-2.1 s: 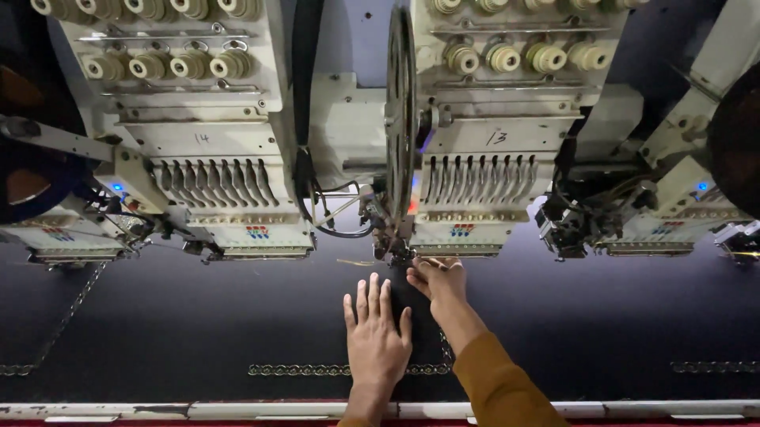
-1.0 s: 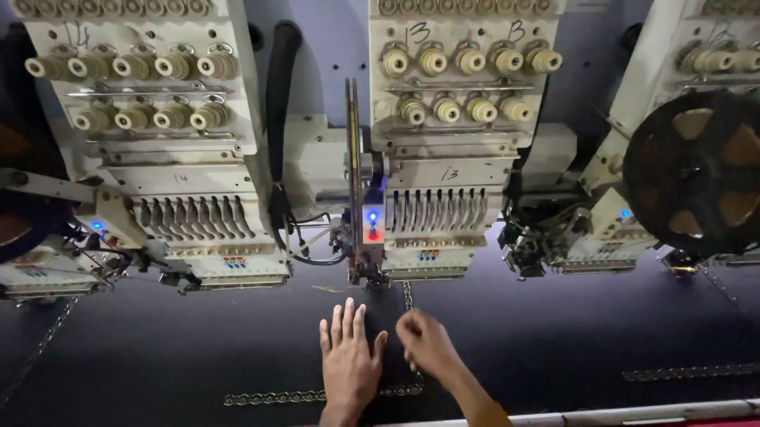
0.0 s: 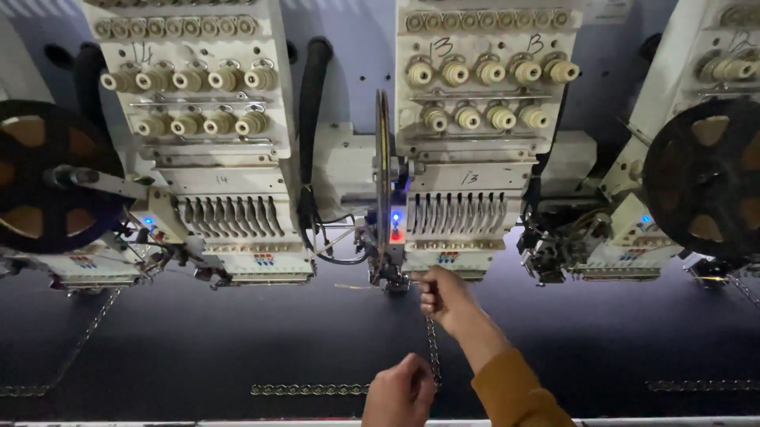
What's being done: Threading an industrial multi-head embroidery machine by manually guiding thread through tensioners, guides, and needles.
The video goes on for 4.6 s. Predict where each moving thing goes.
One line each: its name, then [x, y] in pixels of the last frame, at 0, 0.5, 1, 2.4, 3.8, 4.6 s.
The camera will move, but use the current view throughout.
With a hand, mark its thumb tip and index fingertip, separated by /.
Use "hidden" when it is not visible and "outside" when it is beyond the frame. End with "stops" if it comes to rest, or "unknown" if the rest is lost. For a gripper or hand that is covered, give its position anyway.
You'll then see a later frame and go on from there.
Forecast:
left hand: [426, 381]/[427, 382] [417, 370]/[414, 372] [395, 369]/[397, 378] outside unknown
right hand: [423, 280]/[411, 276] [410, 274]/[414, 286] [444, 239]/[436, 226] outside unknown

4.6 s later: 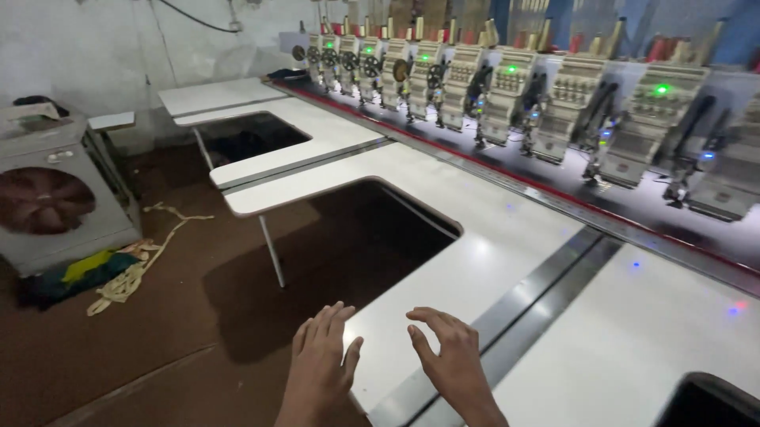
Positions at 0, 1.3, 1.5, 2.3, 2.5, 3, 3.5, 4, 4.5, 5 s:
thin embroidery thread: hidden hidden hidden hidden hidden hidden [672, 191] [670, 192] [676, 183] [679, 174]
left hand: [359, 340]/[351, 310] [398, 289]/[404, 270] [460, 279]/[465, 264] [596, 226]/[598, 223] [611, 202]/[614, 200] [652, 183]/[653, 185] [672, 188]/[672, 192] [668, 193]/[669, 197] [671, 183]/[675, 185] [677, 173]/[678, 174]
right hand: [412, 328]/[407, 318] [423, 306]/[427, 299] [484, 294]/[486, 289] [612, 236]/[611, 237] [621, 222]/[620, 225] [659, 198]/[657, 199] [673, 201]/[668, 199] [671, 196]/[676, 192] [669, 189]/[666, 187] [680, 178]/[675, 177]

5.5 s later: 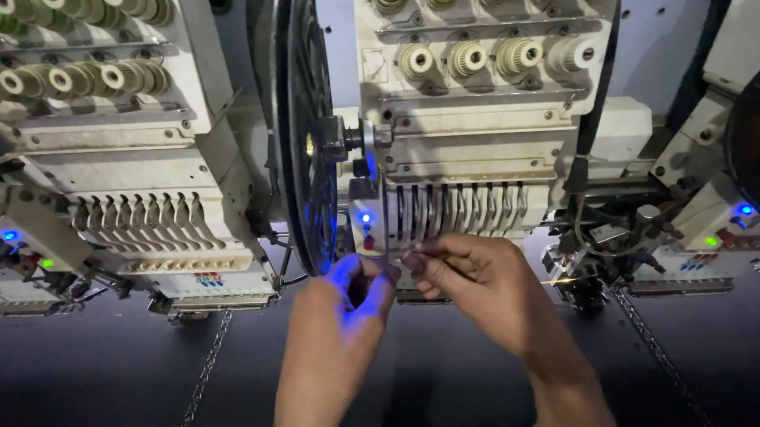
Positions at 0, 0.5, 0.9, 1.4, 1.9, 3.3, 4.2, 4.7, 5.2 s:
thin embroidery thread: [397, 261] [393, 256] [401, 259] [401, 257] [404, 318] [400, 274] [400, 276] [391, 251] [408, 244]
left hand: [388, 279]/[391, 294] [379, 259]/[386, 287] [387, 271]/[389, 279] [376, 247]/[402, 296] [403, 280]/[413, 308] [385, 263]/[408, 320] [391, 277]/[395, 282] [368, 256]/[394, 285] [384, 276]/[390, 301]
right hand: [418, 267]/[408, 262] [409, 271]/[401, 266] [420, 270]/[410, 266] [422, 269]/[416, 267] [421, 341]/[417, 347] [418, 284]/[410, 296] [415, 279]/[406, 281] [417, 252]/[406, 241] [434, 234]/[437, 213]

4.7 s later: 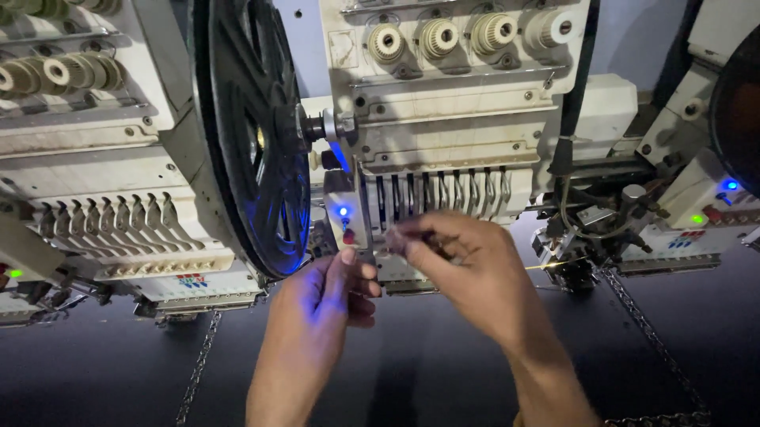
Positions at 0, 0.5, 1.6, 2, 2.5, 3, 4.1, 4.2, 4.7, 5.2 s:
thin embroidery thread: [373, 246] [390, 238] [394, 242] [397, 218] [395, 217] [387, 272] [385, 258] [383, 258] [382, 260] [393, 264]
left hand: [349, 252]/[378, 280] [367, 271]/[374, 297] [381, 272]/[388, 279] [373, 243]/[364, 207] [374, 223]/[367, 205] [397, 294]/[372, 286] [376, 266]/[386, 269] [382, 265]/[386, 271] [376, 264]/[391, 298] [391, 270]/[396, 277]
right hand: [399, 245]/[388, 235] [415, 226]/[417, 204] [404, 219]/[409, 213] [407, 221]/[413, 219] [409, 222]/[414, 218] [419, 297]/[383, 265] [395, 265]/[398, 247] [394, 263]/[396, 247] [407, 269]/[398, 254] [410, 275]/[400, 258]

